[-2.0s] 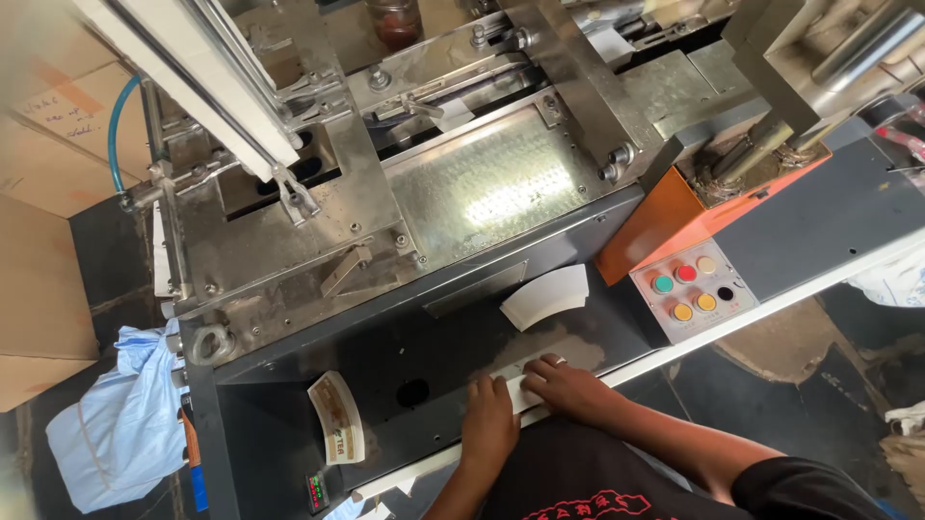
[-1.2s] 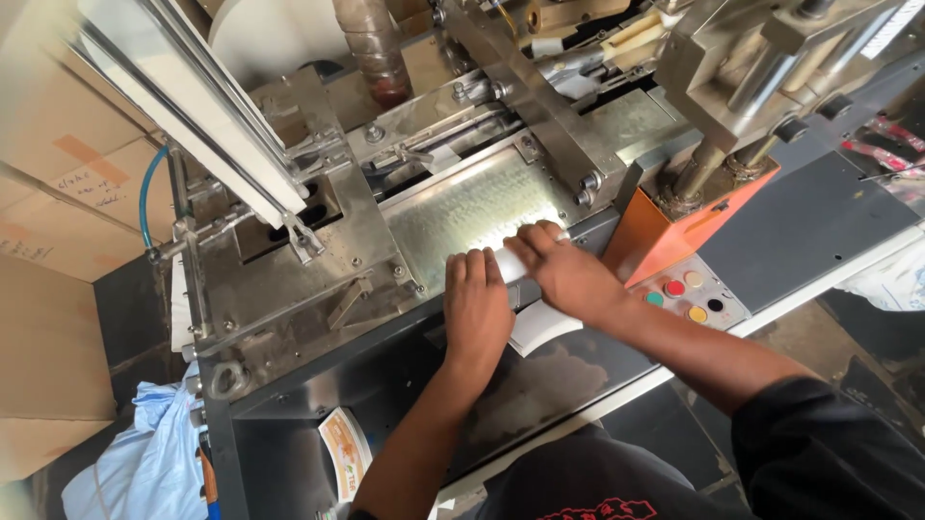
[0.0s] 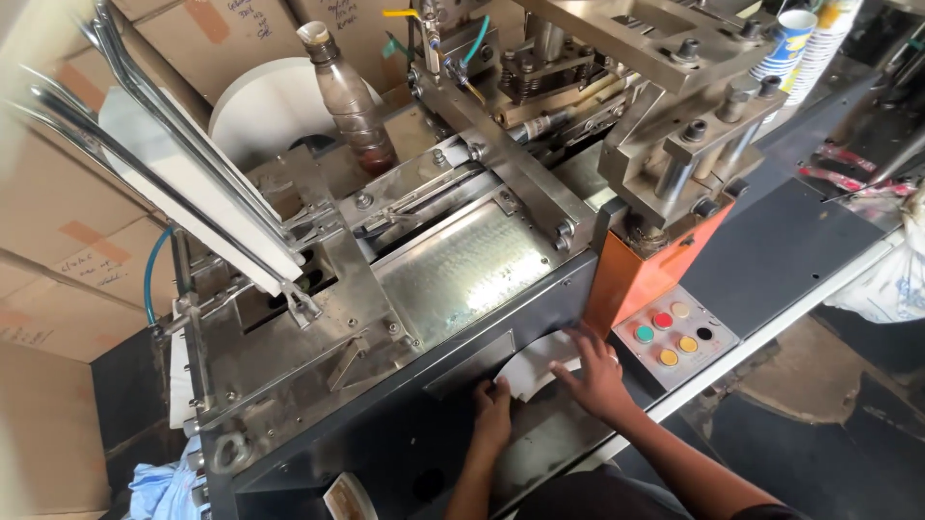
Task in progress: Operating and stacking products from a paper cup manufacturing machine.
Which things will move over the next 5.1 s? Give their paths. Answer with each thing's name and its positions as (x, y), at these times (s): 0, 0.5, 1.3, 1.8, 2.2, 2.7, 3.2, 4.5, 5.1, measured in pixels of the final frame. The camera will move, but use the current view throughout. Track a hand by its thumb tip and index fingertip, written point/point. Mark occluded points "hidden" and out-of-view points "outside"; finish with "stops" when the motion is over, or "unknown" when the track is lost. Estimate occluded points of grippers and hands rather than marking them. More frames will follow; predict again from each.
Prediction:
stack of white paper cup blanks: (536, 363) (528, 400) (513, 423) (516, 434) (531, 420) (518, 436) (526, 424) (518, 443) (525, 423)
stack of white paper cup blanks: (541, 368) (528, 407) (517, 428) (526, 435) (537, 430) (519, 444) (524, 431) (521, 445) (530, 427)
left hand: (501, 381)/(488, 383) (528, 433)/(508, 390) (528, 433)/(488, 390) unknown
right hand: (549, 371)/(558, 333) (538, 400)/(540, 361) (524, 456)/(502, 380) (518, 460)/(496, 380) (550, 445)/(528, 377) (530, 454)/(506, 392) (536, 450)/(509, 384) (533, 463)/(506, 396) (538, 443)/(521, 394)

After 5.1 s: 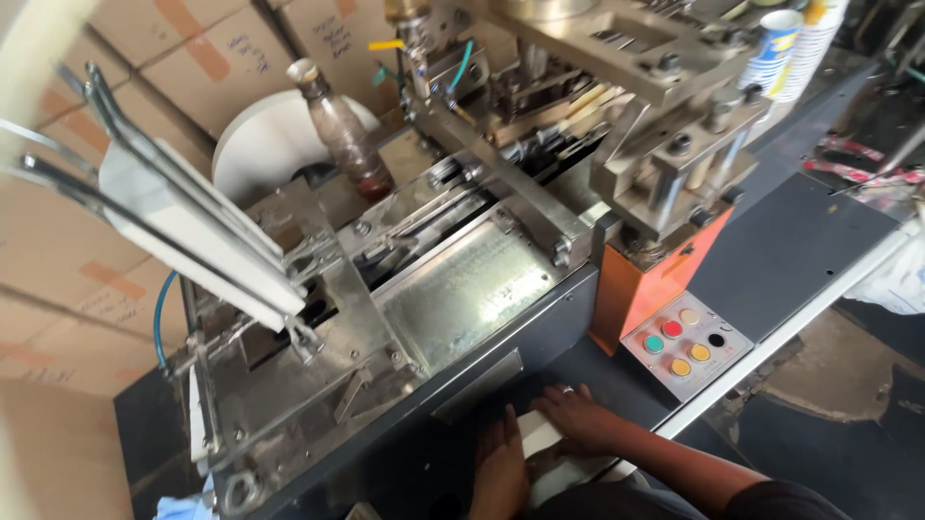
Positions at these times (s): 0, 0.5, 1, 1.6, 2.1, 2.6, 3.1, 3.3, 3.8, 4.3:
stack of white paper cup blanks: (538, 435) (539, 431) (531, 424) (539, 421) (537, 429) (532, 424) (438, 343) (71, 146) (120, 149) (140, 159)
stack of white paper cup blanks: (541, 441) (542, 436) (534, 428) (543, 425) (540, 436) (536, 430) (438, 342) (72, 156) (133, 166) (154, 173)
left hand: (531, 465)/(503, 407) (545, 454)/(492, 401) (544, 441)/(494, 395) (535, 448)/(491, 393) (528, 462)/(494, 402) (525, 460)/(485, 396) (422, 397)/(337, 323) (105, 186)/outside (83, 147)/outside (354, 302)/(371, 292)
right hand: (552, 456)/(532, 405) (553, 456)/(521, 398) (549, 448)/(513, 393) (557, 443)/(524, 383) (566, 449)/(530, 392) (550, 447)/(525, 383) (569, 434)/(570, 374) (569, 428)/(569, 377) (572, 419)/(567, 382) (586, 426)/(581, 399)

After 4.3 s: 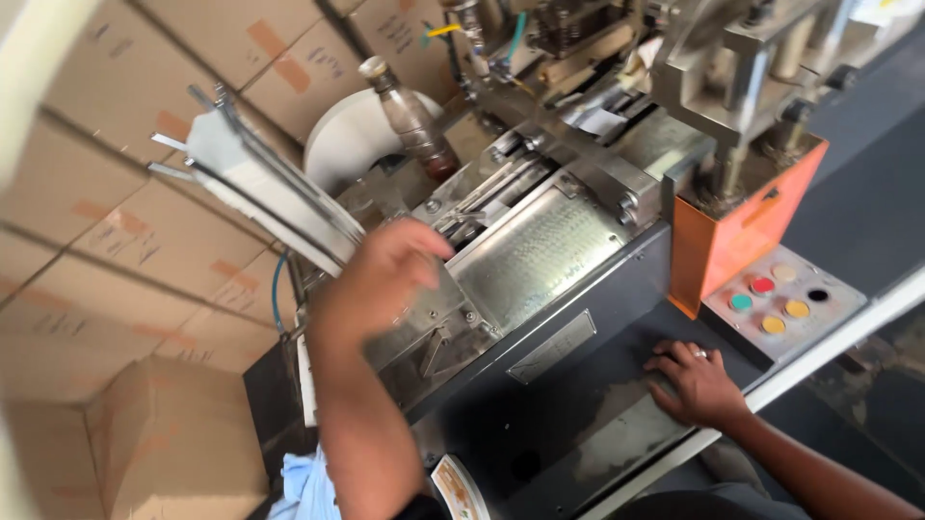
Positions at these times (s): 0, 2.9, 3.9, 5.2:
left hand: (408, 265)/(423, 254) outside outside outside
right hand: (652, 389)/(646, 362) outside outside outside

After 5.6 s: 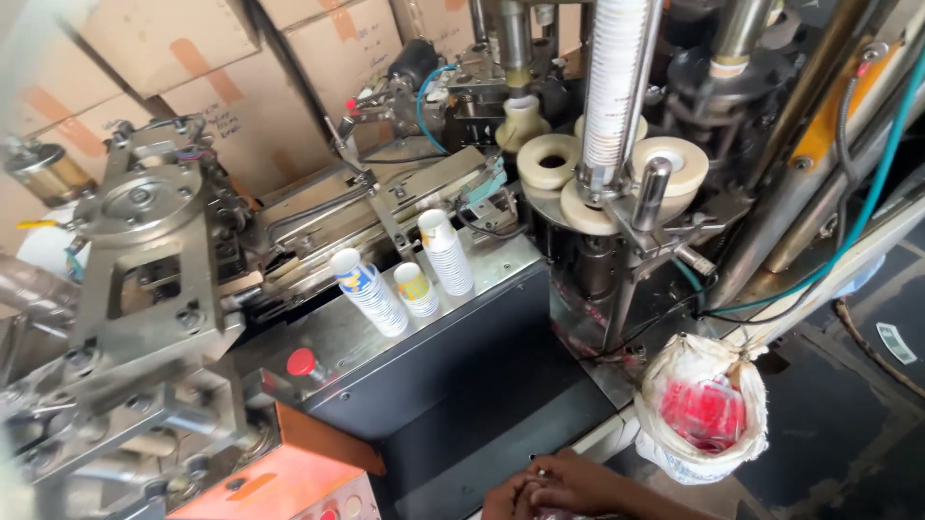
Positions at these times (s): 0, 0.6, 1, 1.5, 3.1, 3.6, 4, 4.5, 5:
clear plastic sleeve with red print: (538, 488) (529, 487) (508, 486) (514, 480) (487, 453) (488, 467) (488, 481) (490, 504) (485, 493)
tall stack of paper cups: (614, 79) (614, 79) (614, 79) (614, 79) (634, 24) (532, 36) (379, 54) (479, 400) (471, 426)
left hand: (533, 492)/(536, 488) (516, 468)/(519, 472) (502, 471)/(501, 474) (504, 468)/(500, 461) (487, 454)/(486, 441) unknown
right hand: (539, 497)/(536, 481) (523, 484)/(521, 458) (526, 488)/(524, 474) (513, 467)/(514, 462) (600, 90)/(647, 25) unknown

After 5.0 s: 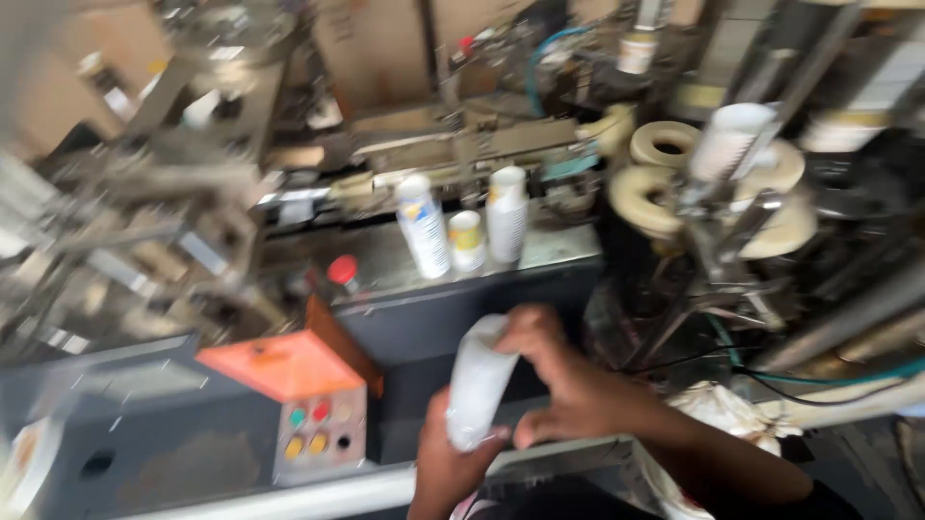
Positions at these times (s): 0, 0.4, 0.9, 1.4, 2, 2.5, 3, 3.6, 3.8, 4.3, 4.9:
clear plastic sleeve with red print: (470, 448) (442, 426) (437, 423) (444, 429) (444, 419) (452, 409) (467, 390) stops
tall stack of paper cups: (480, 383) (432, 385) (420, 374) (423, 395) (428, 389) (417, 378) (421, 352) (420, 351) (418, 351) (411, 354) (411, 354)
short stack of paper cups: (727, 142) (727, 142) (709, 114) (706, 108) (697, 115) (700, 122) (697, 122) (701, 123) (698, 121) (712, 125) (694, 115)
left hand: (508, 432)/(466, 386) (465, 403)/(431, 357) (448, 389)/(427, 352) (458, 412)/(440, 371) (461, 399)/(437, 360) (455, 391)/(447, 366) (462, 362)/(444, 335) (462, 359)/(446, 337) (460, 359)/(443, 336) (454, 362)/(430, 329) (453, 361)/(427, 328)
right hand: (522, 440)/(497, 340) (773, 126)/(871, 15) (736, 115)/(792, 57) (692, 131)/(703, 113) (697, 128)/(708, 125) (692, 139)/(704, 134) (683, 118)/(709, 130) (709, 131)/(720, 132) (702, 128)/(704, 138) (739, 138)/(743, 149) (694, 111)/(704, 115)

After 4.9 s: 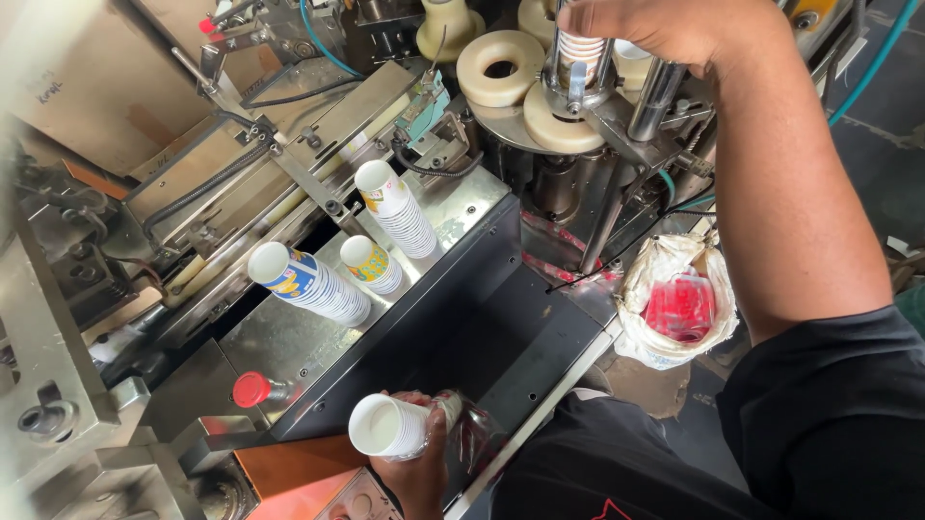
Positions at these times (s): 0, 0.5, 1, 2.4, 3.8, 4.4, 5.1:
clear plastic sleeve with red print: (471, 433) (468, 441) (464, 440) (443, 456) hidden (469, 449) (472, 447)
tall stack of paper cups: (389, 428) (401, 420) (406, 422) (402, 417) (415, 393) (414, 415) (416, 418)
short stack of paper cups: (582, 26) outside outside (418, 362) (417, 360) (377, 419) (377, 427)
left hand: (440, 412)/(391, 393) (448, 409)/(408, 399) (454, 412)/(409, 400) (441, 395)/(383, 379) (452, 382)/(403, 366) (449, 393)/(410, 382) (450, 396)/(407, 384)
right hand: (567, 20)/(573, 19) (580, 36)/(577, 18) outside (483, 435)/(421, 313) unknown

